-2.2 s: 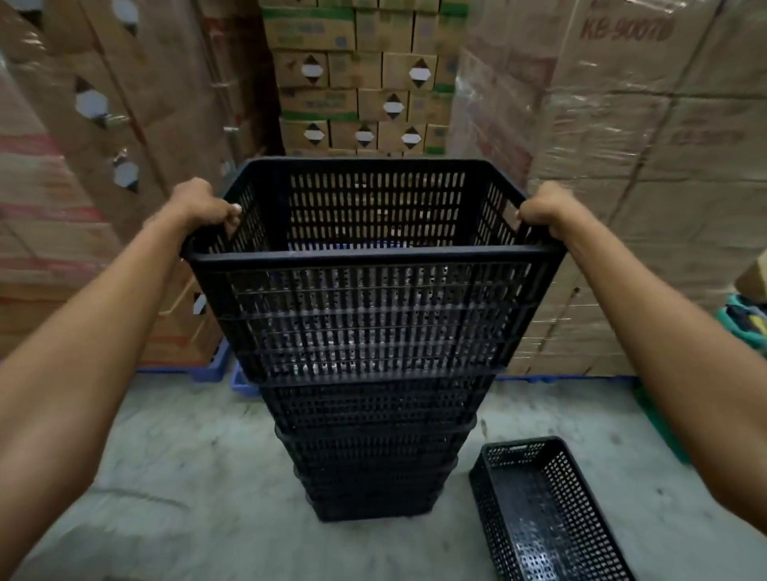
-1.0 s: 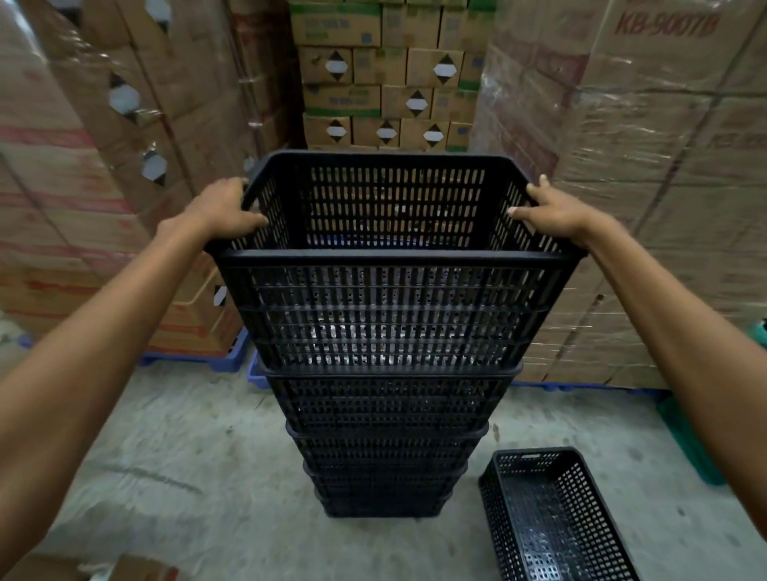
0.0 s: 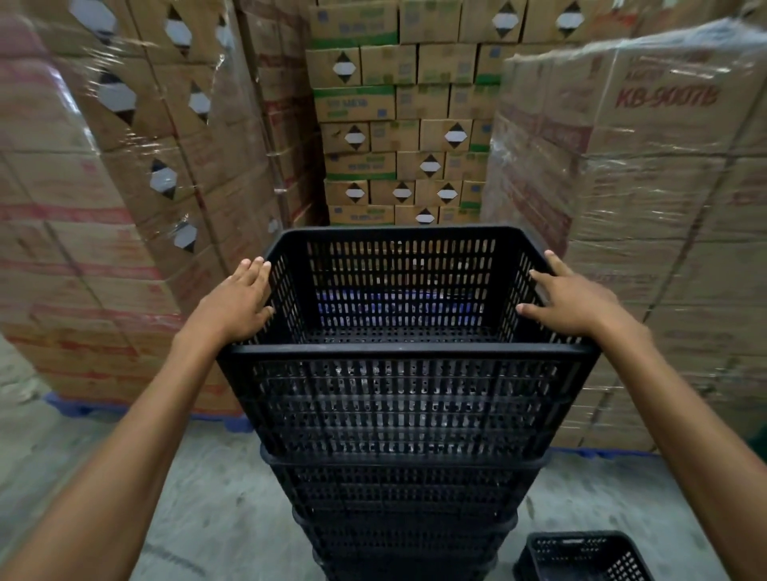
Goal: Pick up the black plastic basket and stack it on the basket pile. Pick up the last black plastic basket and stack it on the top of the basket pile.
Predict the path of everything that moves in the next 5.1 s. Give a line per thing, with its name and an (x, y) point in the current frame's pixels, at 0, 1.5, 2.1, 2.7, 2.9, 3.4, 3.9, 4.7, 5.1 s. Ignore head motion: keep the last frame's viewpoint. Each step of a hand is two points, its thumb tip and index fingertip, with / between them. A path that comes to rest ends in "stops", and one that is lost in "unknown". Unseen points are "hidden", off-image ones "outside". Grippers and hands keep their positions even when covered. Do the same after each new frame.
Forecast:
black perforated plastic basket: (584, 563) (584, 563) outside outside outside outside outside (381, 121) (414, 172)
left hand: (270, 306)/(261, 259) (666, 562)/(663, 553) (583, 554)/(576, 524) (601, 520)/(587, 514) (649, 474)/(629, 469) outside/(737, 261) outside outside (142, 32)/(108, 47)
right hand: (515, 303)/(531, 265) outside outside outside outside outside unknown

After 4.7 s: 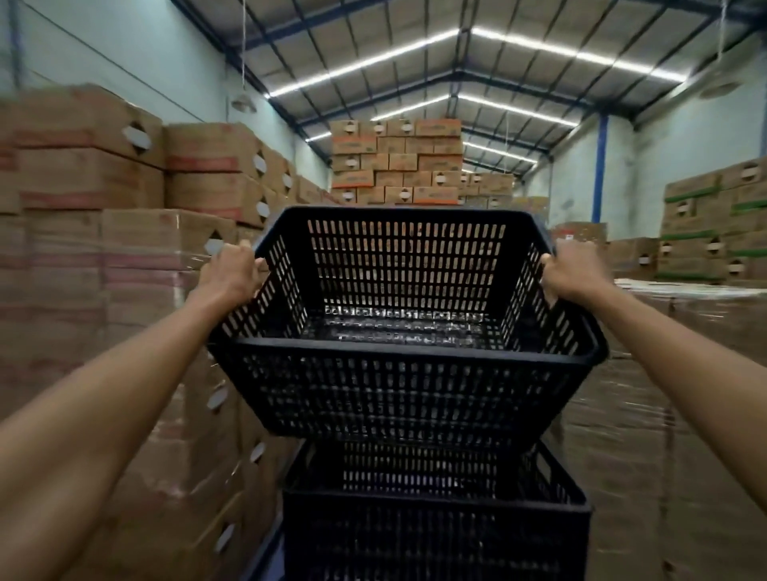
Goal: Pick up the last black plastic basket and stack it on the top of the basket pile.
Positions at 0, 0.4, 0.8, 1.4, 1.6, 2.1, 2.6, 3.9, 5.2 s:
black perforated plastic basket: (407, 329) (432, 367) (444, 376) (442, 384) (443, 385) (436, 391) (438, 393) (433, 395) (442, 396)
left hand: (260, 258)/(244, 262) (291, 291)/(271, 296) (310, 301)/(293, 304) (317, 303)/(298, 302) (322, 306)/(304, 298) (315, 314)/(297, 306) (320, 312)/(304, 305) (315, 319)/(305, 315) (320, 317)/(310, 314)
right hand: (548, 257)/(554, 268) (556, 284)/(568, 283) (562, 289)/(573, 281) (551, 302)/(561, 293) (550, 306)/(559, 289) (533, 310)/(543, 306) (542, 322)/(553, 318) stops

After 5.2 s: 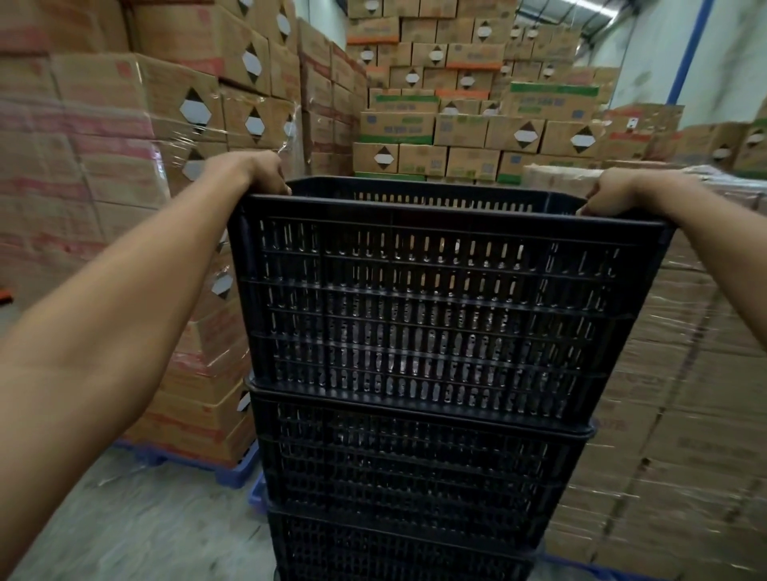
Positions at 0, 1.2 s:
left hand: (291, 196)/(281, 192) (294, 205)/(293, 176)
right hand: (581, 221)/(595, 212) (574, 227)/(571, 208)

